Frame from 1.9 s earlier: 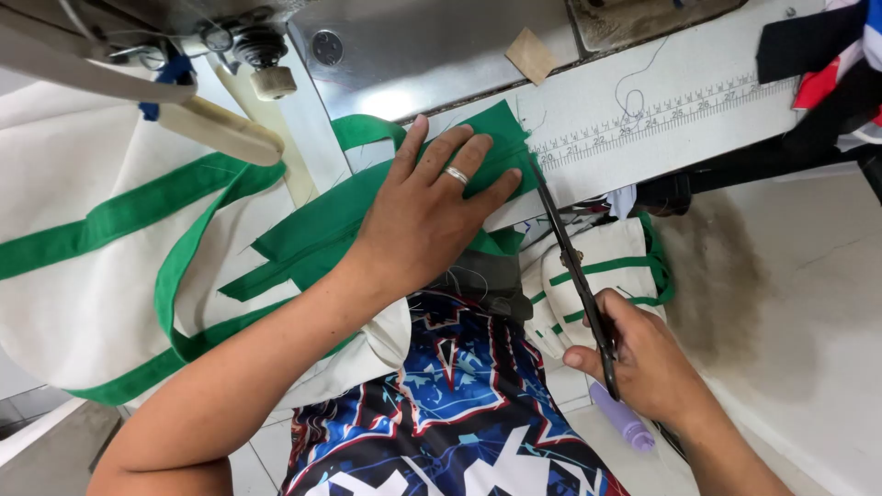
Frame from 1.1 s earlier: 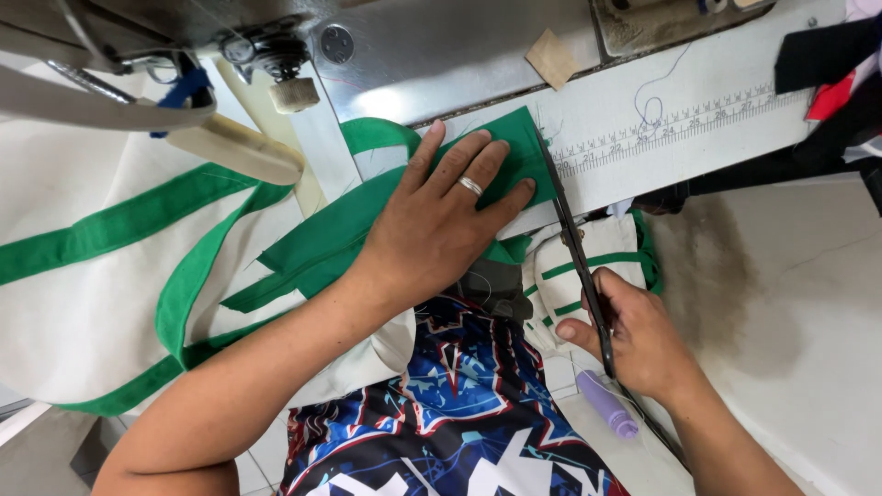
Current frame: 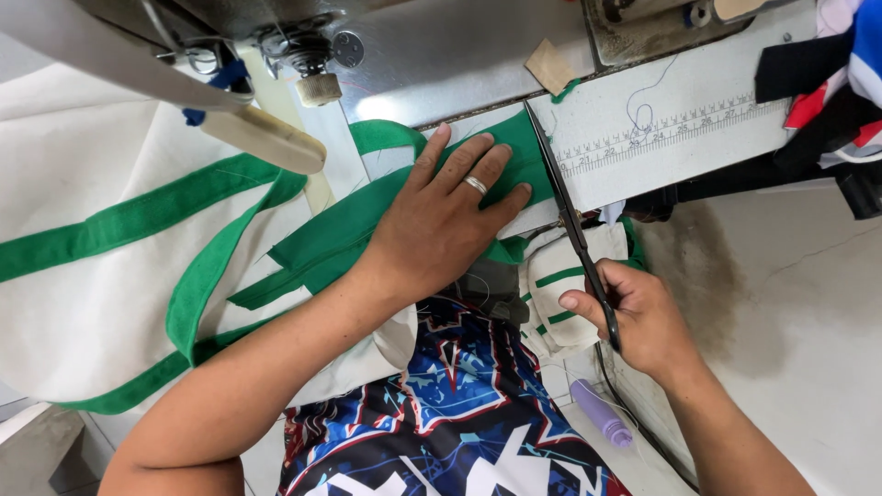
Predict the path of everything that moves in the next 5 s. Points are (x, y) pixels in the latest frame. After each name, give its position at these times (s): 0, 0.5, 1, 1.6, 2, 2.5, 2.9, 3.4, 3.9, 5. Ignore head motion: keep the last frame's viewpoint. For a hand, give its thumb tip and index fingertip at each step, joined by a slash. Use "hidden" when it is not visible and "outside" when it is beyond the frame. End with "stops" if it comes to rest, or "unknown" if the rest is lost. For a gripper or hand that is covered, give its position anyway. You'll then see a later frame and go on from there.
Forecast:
black tailor scissors: (571, 220) (605, 119) (627, 132) (660, 276) (609, 251) (618, 270) (612, 259) (615, 261) (608, 231) (591, 173)
green fabric zipper strip: (358, 216) (354, 219) (421, 177) (519, 70) (524, 90) (519, 149) (524, 152) (523, 153) (529, 144) (515, 149)
green fabric zipper strip: (338, 262) (339, 266) (425, 221) (550, 99) (565, 124) (567, 135) (569, 138) (568, 139) (567, 129) (556, 117)
left hand: (502, 205)/(525, 192) (502, 212)/(525, 202) (560, 267)/(534, 165) (540, 167)/(540, 151) (547, 193)/(558, 92) (551, 194)/(556, 87) (555, 191)/(556, 86) (554, 193)/(556, 87) (558, 199)/(550, 73) (557, 216)/(537, 71)
right hand: (562, 298)/(601, 312) (581, 202)/(661, 209) (628, 217)/(669, 229) (692, 355)/(672, 349) (615, 335)/(619, 322) (613, 359)/(615, 337) (590, 345)/(635, 339) (598, 346)/(636, 352) (587, 313)/(632, 327) (572, 254)/(607, 274)

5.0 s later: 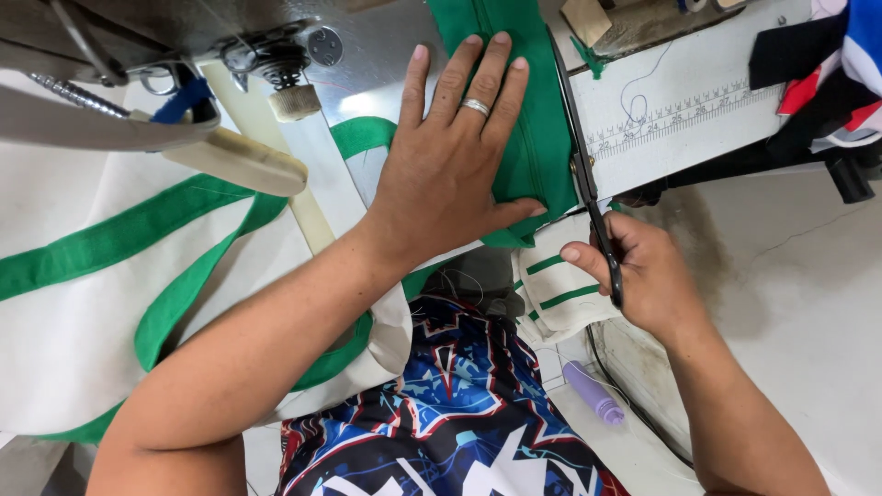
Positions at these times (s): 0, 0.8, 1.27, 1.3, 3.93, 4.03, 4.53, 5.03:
black tailor scissors: (582, 165) (608, 70) (596, 66) stops
green fabric zipper strip: (503, 145) (472, 26) (617, 222) (624, 219) (250, 315) (255, 320) (421, 363) (376, 367)
green fabric zipper strip: (544, 110) (554, 144) (722, 283) (756, 289) hidden (395, 186) stops
left hand: (548, 212)/(524, 62) (533, 151)/(535, 95) (650, 246)/(610, 228) (663, 265)/(622, 244) (78, 302)/(58, 312) (83, 310)/(61, 320) outside (337, 306)/(335, 307)
right hand: (564, 249)/(600, 267) (644, 175)/(666, 125) (715, 203)/(723, 166) (740, 193)/(732, 187) unknown

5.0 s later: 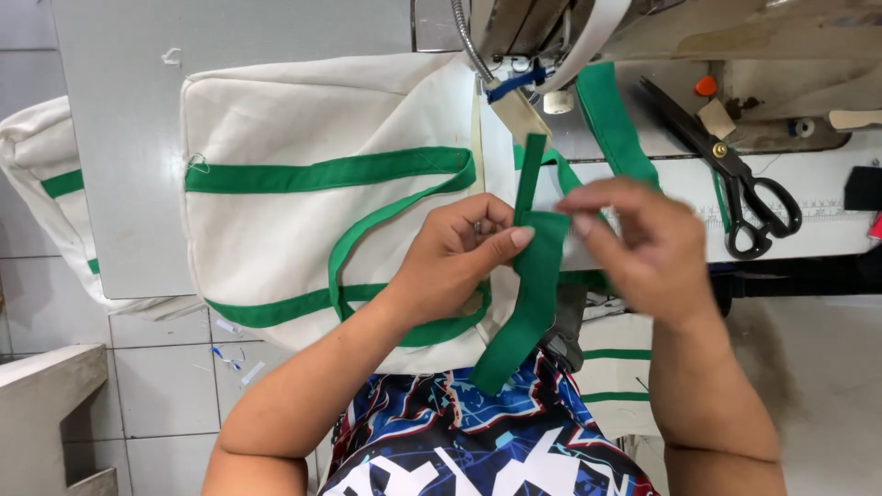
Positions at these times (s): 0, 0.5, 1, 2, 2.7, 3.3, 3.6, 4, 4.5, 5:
black tailor scissors: (719, 152) (699, 143) (679, 245) (642, 234) (715, 157) (723, 171) stops
green fabric zipper strip: (535, 289) (508, 290) (507, 292) (519, 289) (500, 266) (477, 223) (481, 233) (470, 220) (473, 218) (448, 194)
left hand: (525, 234)/(518, 238) (518, 219)/(511, 226) (532, 238)/(530, 220) (530, 249)/(543, 242) (484, 235)/(460, 255) (467, 140)/(451, 142) (490, 145)/(493, 145) (473, 160)/(464, 130) (472, 155)/(456, 138) (461, 116)/(471, 116)
right hand: (578, 213)/(570, 196) (667, 122)/(690, 103) (623, 274)/(624, 248) (591, 244)/(585, 242) (661, 123)/(683, 119) (476, 228)/(488, 185) (480, 229)/(490, 187) (472, 230)/(474, 195) (480, 233)/(482, 200) (461, 214)/(461, 202)

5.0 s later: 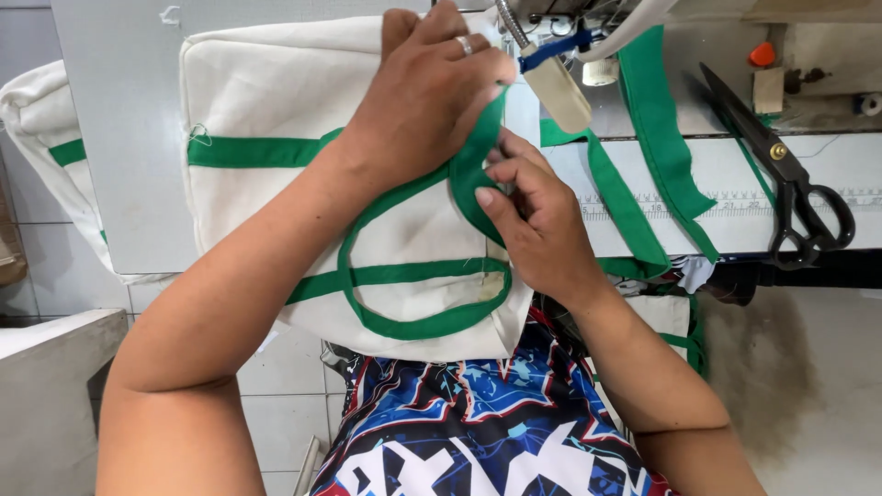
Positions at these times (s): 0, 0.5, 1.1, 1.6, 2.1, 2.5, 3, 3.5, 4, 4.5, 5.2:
green fabric zipper strip: (469, 172) (437, 201) (442, 220) (461, 218) (513, 195) (503, 208) (487, 187) (495, 195) (517, 191) (513, 197) (510, 261)
green fabric zipper strip: (661, 138) (661, 138) (661, 138) (661, 138) (661, 138) (661, 138) (661, 138) (661, 138) (671, 142) (657, 127) (587, 180)
left hand: (487, 85)/(498, 85) (495, 95)/(493, 92) (464, 65)/(477, 83) (483, 113)/(475, 99) (500, 94)/(489, 97) (485, 101)/(487, 117) (479, 79)/(469, 93) (485, 72)/(477, 84) (482, 94)/(481, 96) (488, 91)/(485, 54) (547, 166)/(559, 156)
right hand: (483, 195)/(482, 182) (441, 236)/(450, 215) (443, 371)/(462, 324) (452, 228)/(491, 256) (514, 236)/(530, 262) (494, 250)/(493, 264) (479, 238)/(473, 254) (500, 261)/(489, 256) (712, 196)/(722, 200) (662, 37)/(685, 36) (581, 175)/(594, 173)

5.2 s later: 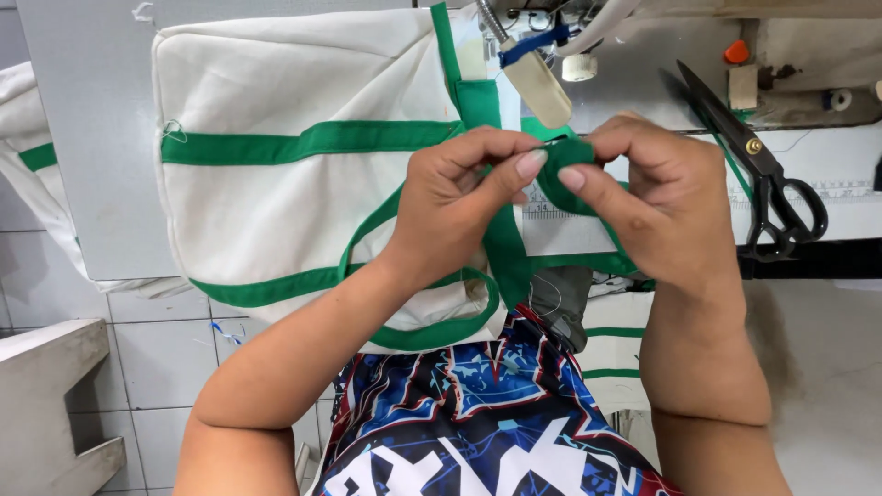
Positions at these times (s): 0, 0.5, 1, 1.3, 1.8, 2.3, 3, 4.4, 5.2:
green fabric zipper strip: (504, 234) (504, 234) (504, 234) (504, 234) (504, 234) (504, 234) (504, 234) (481, 179) (734, 127)
green fabric zipper strip: (569, 172) (550, 213) (566, 196) (571, 198) (531, 201) (523, 195) (506, 206) (424, 238) (495, 199)
left hand: (530, 161)/(542, 151) (523, 189)/(520, 169) (530, 213)/(536, 182) (518, 199)/(533, 180) (497, 173)/(519, 160) (515, 196)/(520, 154) (505, 166)/(504, 161) (422, 218)/(421, 224) (515, 126)/(501, 147)
right hand: (564, 170)/(577, 168) (542, 198)/(558, 183) (530, 190)/(569, 171) (527, 184)/(565, 171) (512, 190)/(533, 157) (536, 179)/(554, 176) (523, 194)/(543, 196) (481, 174)/(504, 179) (538, 121)/(543, 127)

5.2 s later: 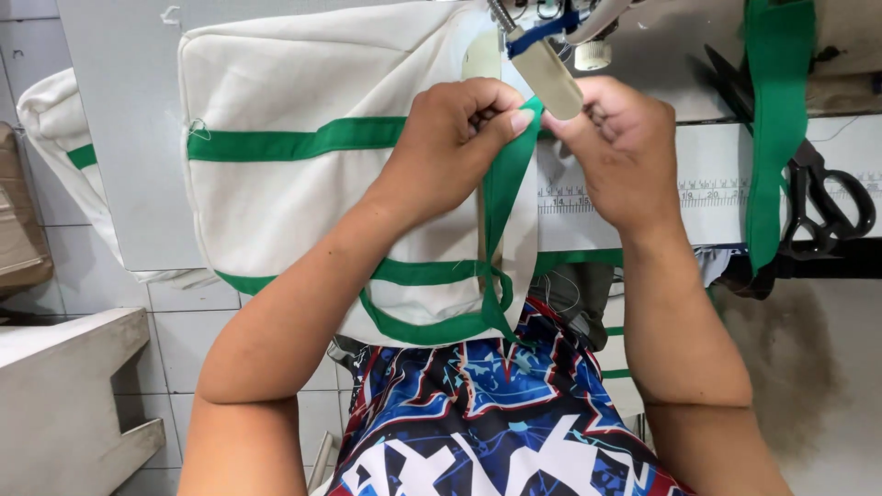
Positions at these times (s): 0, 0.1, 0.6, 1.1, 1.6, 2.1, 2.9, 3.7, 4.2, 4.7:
green fabric zipper strip: (502, 193) (500, 193) (515, 213) (505, 213) (493, 201) (485, 197) (495, 209) (500, 195) stops
white tote bag with green handles: (356, 176) (356, 176) (352, 179) (353, 180) (353, 183) (345, 185) stops
left hand: (524, 118)/(510, 140) (519, 121)/(502, 143) (491, 107)/(476, 112) (495, 109)/(477, 104) (492, 128)/(475, 111) (492, 124)/(478, 107) (501, 136)/(487, 105) (506, 125)/(486, 107) (503, 117)/(486, 104) (503, 120)/(493, 99)
right hand: (549, 113)/(554, 118) (529, 111)/(568, 132) (503, 77)/(515, 76) (508, 78)/(513, 86) (518, 125)/(521, 103) (520, 149)/(527, 143) (523, 123)/(527, 134) (532, 128)/(536, 132) (532, 124)/(533, 130) (521, 119)/(522, 126)

